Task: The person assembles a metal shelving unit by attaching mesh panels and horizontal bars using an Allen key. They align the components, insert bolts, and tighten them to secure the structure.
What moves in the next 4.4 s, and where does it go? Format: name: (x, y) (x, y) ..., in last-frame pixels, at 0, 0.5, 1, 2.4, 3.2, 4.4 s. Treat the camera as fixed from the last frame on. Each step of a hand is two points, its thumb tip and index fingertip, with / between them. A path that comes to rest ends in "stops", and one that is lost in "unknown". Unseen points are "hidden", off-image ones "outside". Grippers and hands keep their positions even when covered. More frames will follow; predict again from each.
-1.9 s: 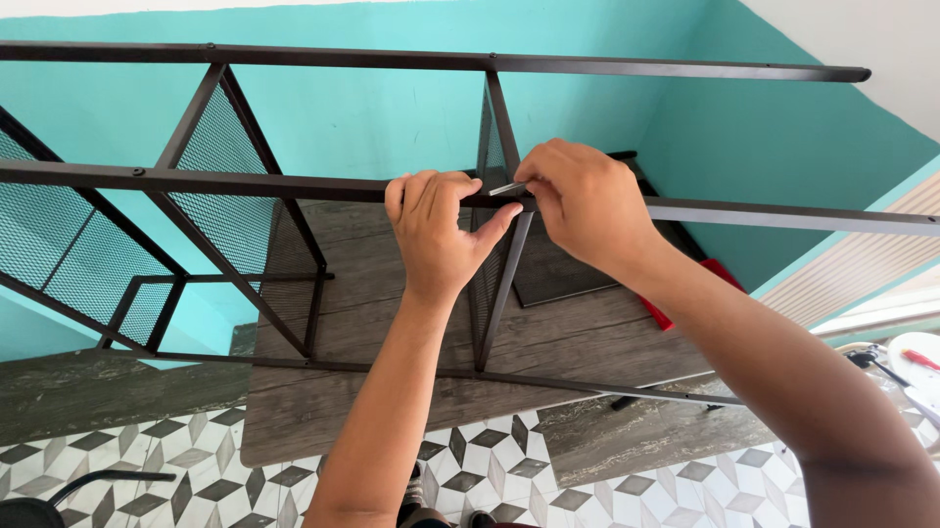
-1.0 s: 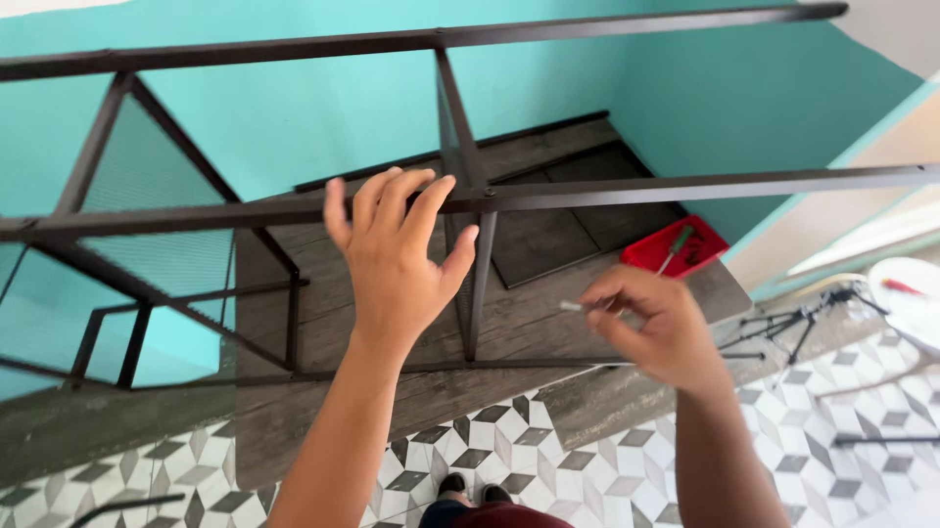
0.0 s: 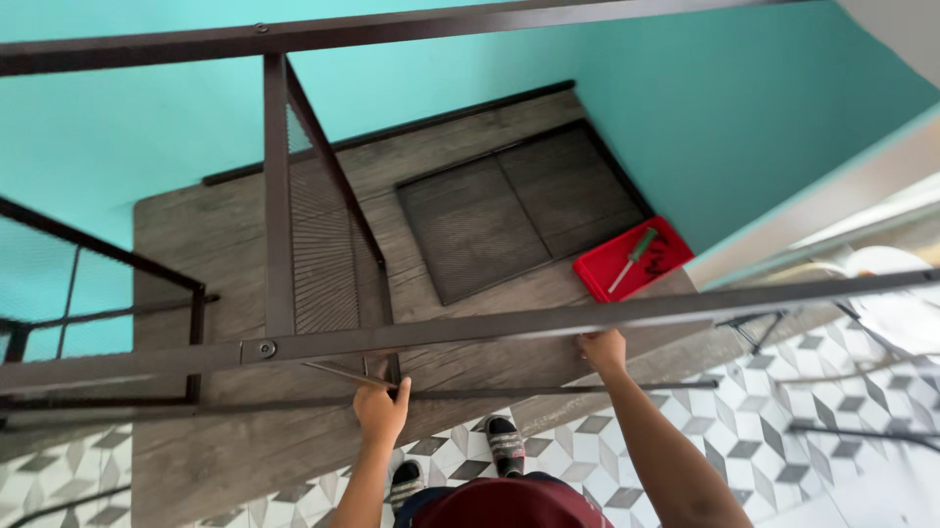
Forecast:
dark metal shelving frame: (294, 348) (274, 357) (285, 331) (292, 303) (298, 293) (259, 324)
left hand: (408, 381)/(387, 368) (407, 399)/(391, 397) (413, 395)/(403, 400) (407, 413)/(393, 401) (363, 408)/(347, 401) (348, 424)/(303, 420)
right hand: (581, 335)/(582, 334) (563, 336)/(566, 331) (502, 410)/(498, 391) (499, 399)/(500, 382) (517, 401)/(516, 379) (564, 330)/(559, 316)

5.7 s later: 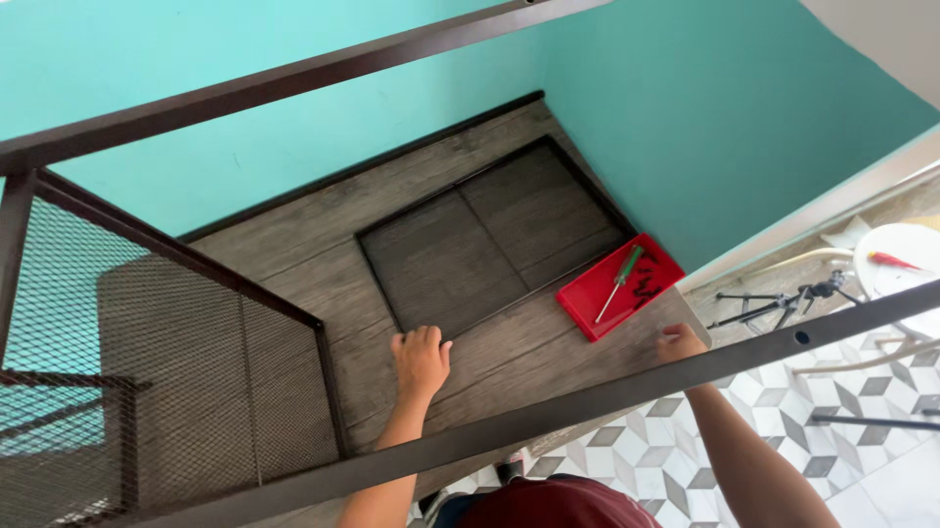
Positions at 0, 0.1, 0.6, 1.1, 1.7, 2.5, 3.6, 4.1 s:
dark metal shelving frame: (206, 374) (206, 374) (206, 374) (206, 374) (206, 374) (339, 400) (170, 398) (194, 390)
black rectangular mesh panel: (495, 235) (496, 240) (497, 254) (471, 238) (461, 241) (475, 238) stops
left hand: (447, 343)/(436, 339) (446, 343)/(434, 341) (462, 356)/(445, 357) (437, 401)/(431, 389) outside (62, 488)/(82, 478) outside outside/(33, 527)
right hand: (655, 336)/(661, 327) (655, 336)/(661, 323) (538, 341)/(528, 305) (472, 317)/(456, 295) (452, 358)/(426, 336) (411, 448)/(422, 429) (376, 438)/(388, 421) (376, 443)/(388, 426)

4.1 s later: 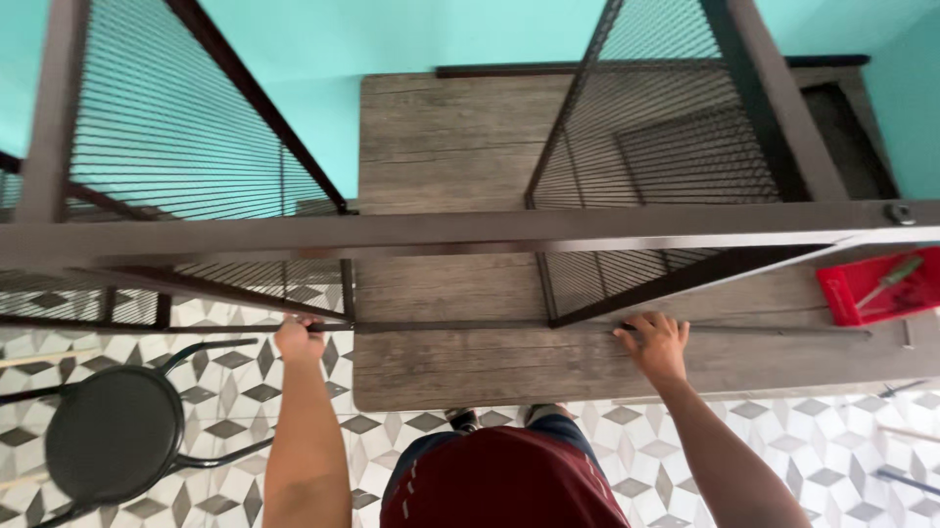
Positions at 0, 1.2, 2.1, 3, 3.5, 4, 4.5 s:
dark metal shelving frame: (441, 233) (425, 224) (569, 225) (623, 186) stops
black rectangular mesh panel: (749, 176) (749, 176) (749, 176) (749, 176) (775, 168) (774, 171) (699, 204)
red plastic tray with screwdriver and bolts: (884, 286) (884, 286) (884, 286) (886, 276) (871, 280) (834, 221) (817, 175)
left hand: (285, 310)/(295, 308) (289, 310)/(300, 313) (489, 376)/(479, 375) (669, 298)/(669, 268) (710, 257)/(701, 255) (691, 244)/(688, 253) (684, 285)/(681, 301)
right hand: (617, 334)/(628, 323) (622, 337)/(607, 319) (615, 339)/(618, 314) (915, 288)/outside (903, 296)/(904, 295) (855, 232)/(855, 226) (890, 205)/(821, 195)

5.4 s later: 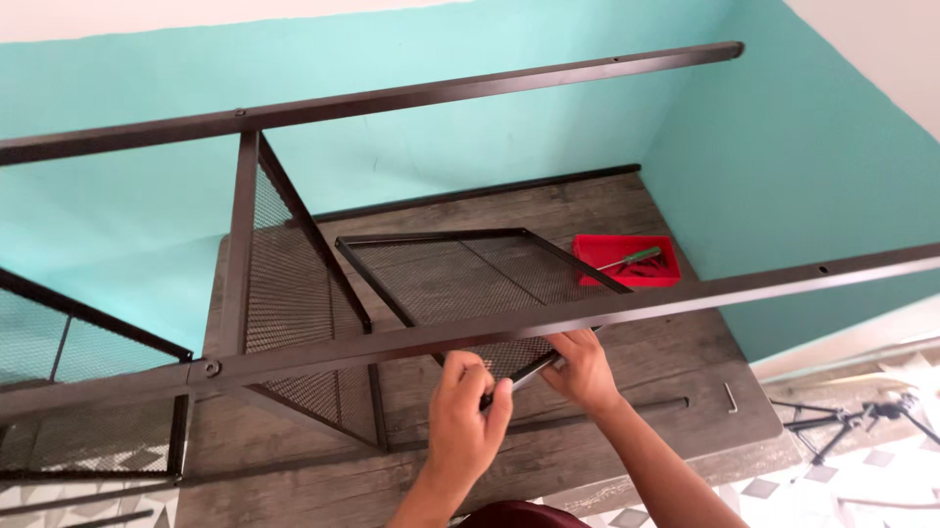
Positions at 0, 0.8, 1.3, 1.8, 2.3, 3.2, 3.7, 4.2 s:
silver Allen key: (730, 397) (730, 397) (730, 397) (730, 397) (730, 397) (720, 396) (703, 383) (674, 317)
black rectangular mesh panel: (492, 289) (492, 252) (540, 228) (538, 241) (552, 254) (533, 260) (550, 243) (553, 261)
left hand: (509, 380)/(487, 390) (439, 411)/(397, 328) (504, 367)/(491, 316) (501, 115)/(487, 91) (575, 69)/(582, 83) (585, 72)/(581, 93) (600, 61)/(594, 71) (599, 65)/(594, 76)
right hand: (544, 362)/(539, 325) (552, 365)/(543, 338) (550, 318)/(556, 325) (592, 334)/(600, 342) (610, 374)/(612, 342) (726, 401)/(731, 399) (711, 372)/(704, 368) (678, 311)/(672, 310)

